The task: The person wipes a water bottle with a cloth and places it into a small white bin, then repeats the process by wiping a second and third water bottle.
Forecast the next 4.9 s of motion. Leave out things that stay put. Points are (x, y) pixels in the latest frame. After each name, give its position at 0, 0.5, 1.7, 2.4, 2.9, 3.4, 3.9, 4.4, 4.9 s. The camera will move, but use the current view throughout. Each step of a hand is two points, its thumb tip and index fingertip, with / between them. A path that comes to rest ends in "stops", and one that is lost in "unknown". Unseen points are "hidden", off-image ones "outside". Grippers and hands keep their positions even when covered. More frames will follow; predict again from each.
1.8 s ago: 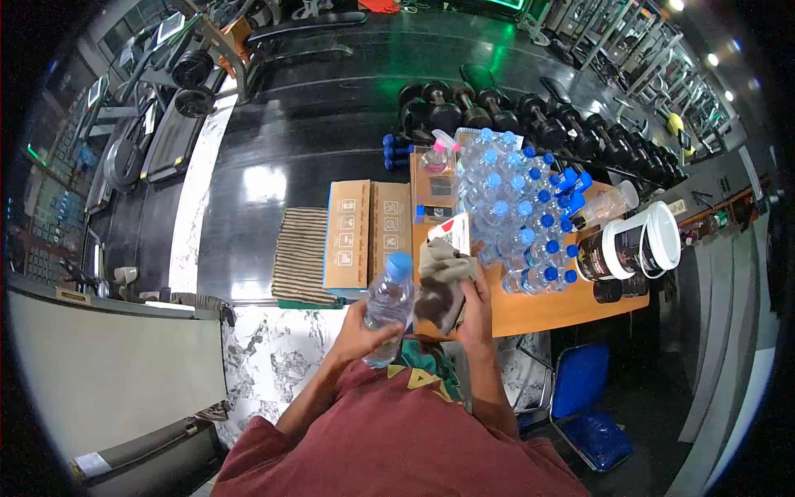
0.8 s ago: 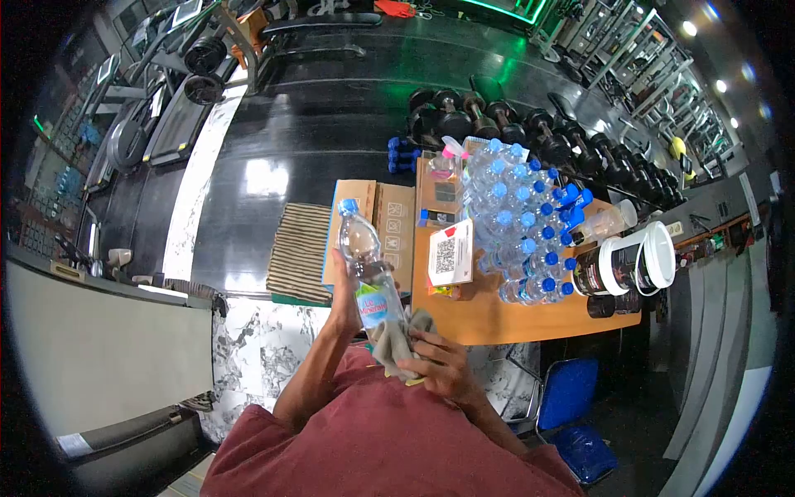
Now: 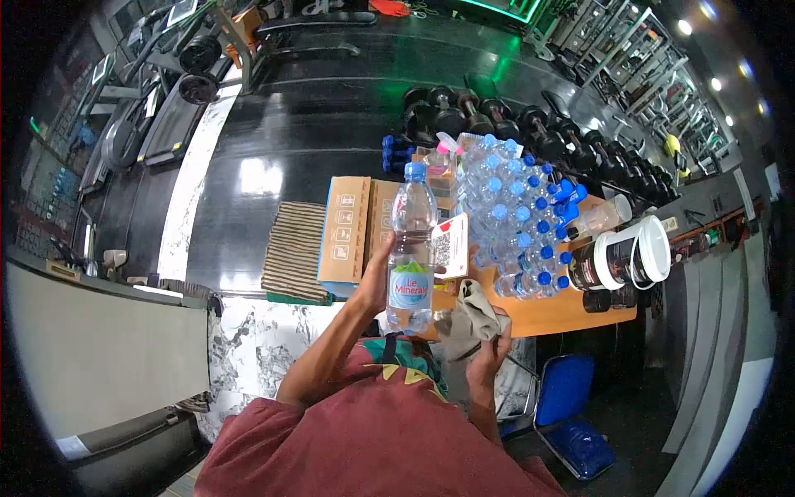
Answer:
clear water bottle with light blue cap: (411, 252) (444, 272) (451, 467) outside outside outside outside stops
grey-beige cloth: (468, 319) (473, 342) outside outside outside outside outside outside outside
left hand: (384, 229)/(427, 243) (428, 245)/(467, 263) (467, 474)/(467, 490) outside outside outside outside outside outside
right hand: (487, 325)/(487, 310) (491, 347)/(495, 331) outside outside outside outside outside outside outside

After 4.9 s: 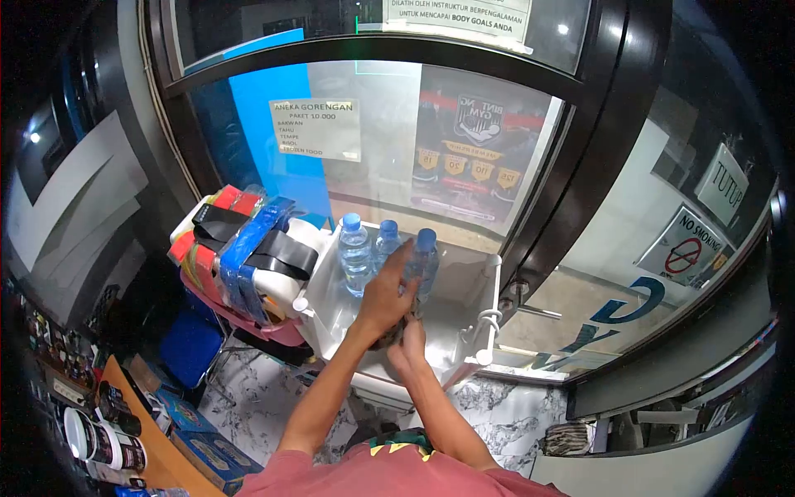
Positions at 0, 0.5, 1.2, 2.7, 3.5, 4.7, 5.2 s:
grey-beige cloth: (394, 333) (379, 328) outside outside outside hidden hidden
left hand: (414, 280)/(410, 242) (294, 375)/(296, 369) outside outside outside outside unknown
right hand: (408, 306)/(401, 295) (403, 319)/(392, 307) (266, 493)/(264, 496) outside outside unknown

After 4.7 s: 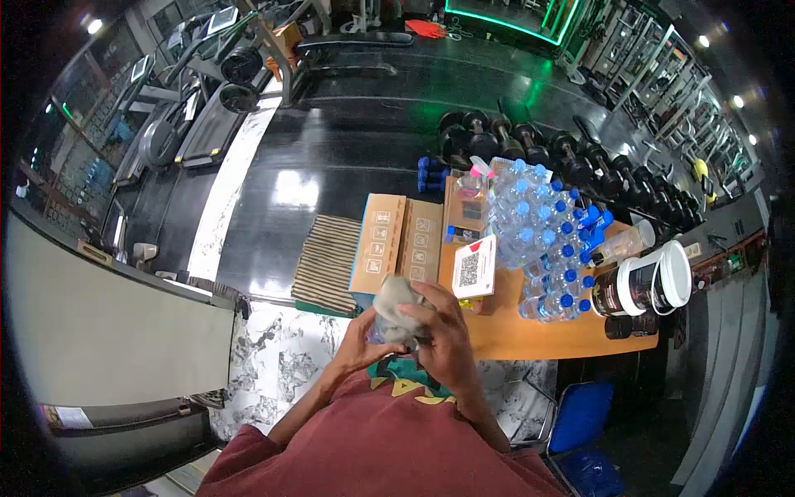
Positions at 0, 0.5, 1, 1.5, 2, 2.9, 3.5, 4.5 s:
grey-beige cloth: (399, 309) (410, 266) (463, 260) (474, 272) (434, 260) (416, 297) (418, 304) (404, 302)
clear water bottle with light blue cap: (384, 331) (405, 337) (423, 311) (428, 303) (430, 325) (422, 297) (416, 295) (411, 306)
left hand: (406, 351)/(397, 310) (381, 293)/(405, 295) (402, 288)/(424, 290) (406, 287)/(425, 290) (406, 284)/(428, 284) (387, 273)/(421, 278) (387, 276)/(417, 282) (376, 288)/(402, 287)
right hand: (422, 322)/(416, 301) (424, 296)/(411, 273) (468, 277)/(468, 256) (470, 281)/(478, 256) (442, 293)/(442, 262) (439, 325)/(425, 306) (440, 328)/(430, 302) (431, 326)/(414, 311)

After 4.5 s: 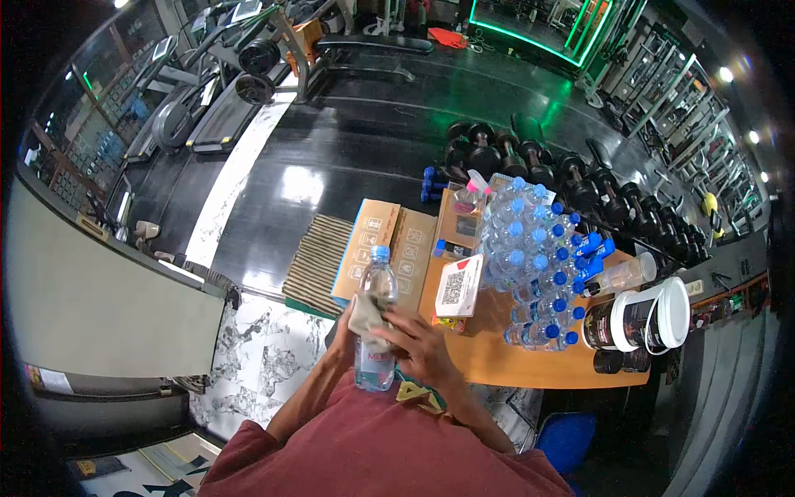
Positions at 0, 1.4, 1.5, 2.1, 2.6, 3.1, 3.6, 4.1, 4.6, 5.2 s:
grey-beige cloth: (369, 316) (424, 290) (425, 282) (406, 261) (401, 318) (362, 352) (336, 355) (352, 300) (352, 287) (367, 280)
clear water bottle with light blue cap: (376, 321) (370, 282) (377, 274) (378, 273) (361, 266) (345, 267) (341, 275) (357, 275) (363, 279) (374, 288)
left hand: (348, 297)/(377, 299) (337, 264)/(369, 260) (345, 263)/(360, 252) (340, 281)/(367, 262) (327, 262)/(372, 264) (316, 264)/(360, 264) (315, 272)/(351, 271) (330, 280)/(363, 278) (343, 285)/(369, 285) (342, 280)/(374, 280)
right hand: (396, 344)/(376, 327) (426, 298)/(434, 279) (437, 289)/(435, 278) (406, 292)/(410, 269) (401, 355)/(401, 336) (387, 371)/(370, 360) (369, 374)/(343, 368) (381, 339)/(357, 326) (383, 316)/(364, 296) (389, 315)/(374, 295)

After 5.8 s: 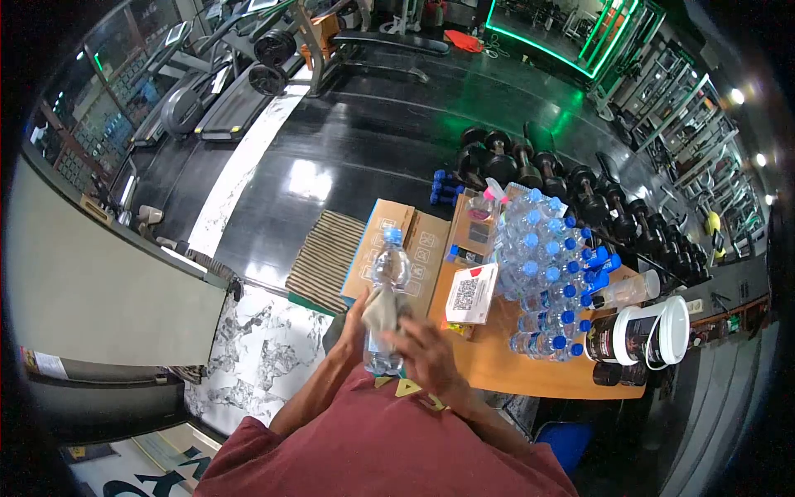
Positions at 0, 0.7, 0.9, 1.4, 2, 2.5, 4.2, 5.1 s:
grey-beige cloth: (381, 313) (371, 352) (388, 346) (378, 338) (378, 318) (397, 289) (421, 335) (415, 327)
clear water bottle with light blue cap: (388, 298) (373, 306) (371, 300) (369, 295) (381, 298) (382, 307) (362, 287) (354, 282)
left hand: (363, 286)/(394, 292) (346, 295)/(385, 303) (347, 293)/(384, 298) (346, 288)/(382, 292) (353, 288)/(391, 291) (361, 293)/(390, 293) (390, 306)/(369, 265) (334, 263)/(361, 263)
right hand: (402, 348)/(386, 334) (399, 384)/(377, 371) (406, 374)/(396, 355) (403, 368)/(386, 348) (400, 351)/(386, 327) (410, 317)/(406, 291) (419, 322)/(401, 313) (425, 322)/(407, 316)

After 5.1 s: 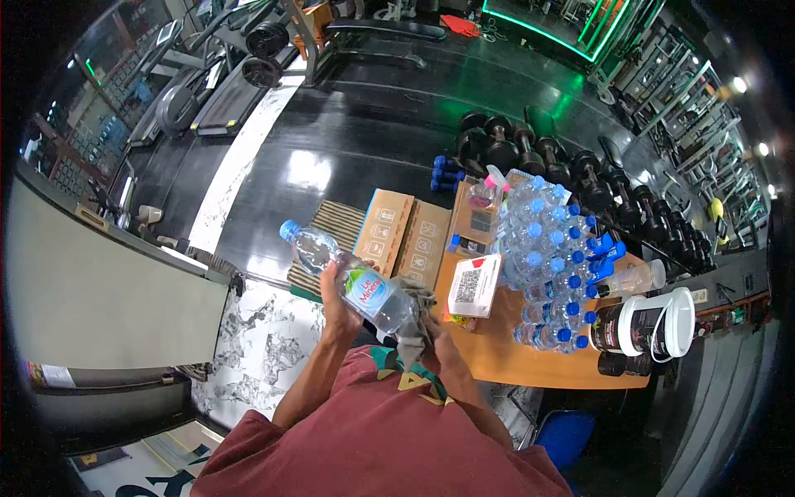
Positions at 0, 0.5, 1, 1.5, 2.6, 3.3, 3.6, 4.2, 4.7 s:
grey-beige cloth: (416, 323) (414, 311) (435, 316) (441, 311) (442, 327) (393, 341) (449, 301) (414, 302) (395, 315)
clear water bottle with light blue cap: (352, 280) (360, 277) (373, 290) (378, 300) (383, 309) (380, 304) (379, 320) (388, 340) (378, 343)
left hand: (329, 262)/(358, 260) (329, 255)/(357, 253) (342, 263)/(370, 265) (354, 273)/(377, 277) (358, 280)/(382, 285) (362, 282)/(387, 288) (363, 296)/(388, 301) (385, 364)/(380, 321) (394, 359)/(385, 320)
right hand: (426, 317)/(408, 312) (417, 330)/(424, 306) (421, 332)/(431, 309) (432, 330)/(439, 309) (429, 344)/(438, 321) (406, 360)/(407, 343) (446, 318)/(456, 299) (425, 328)/(429, 304) (406, 339)/(401, 323)

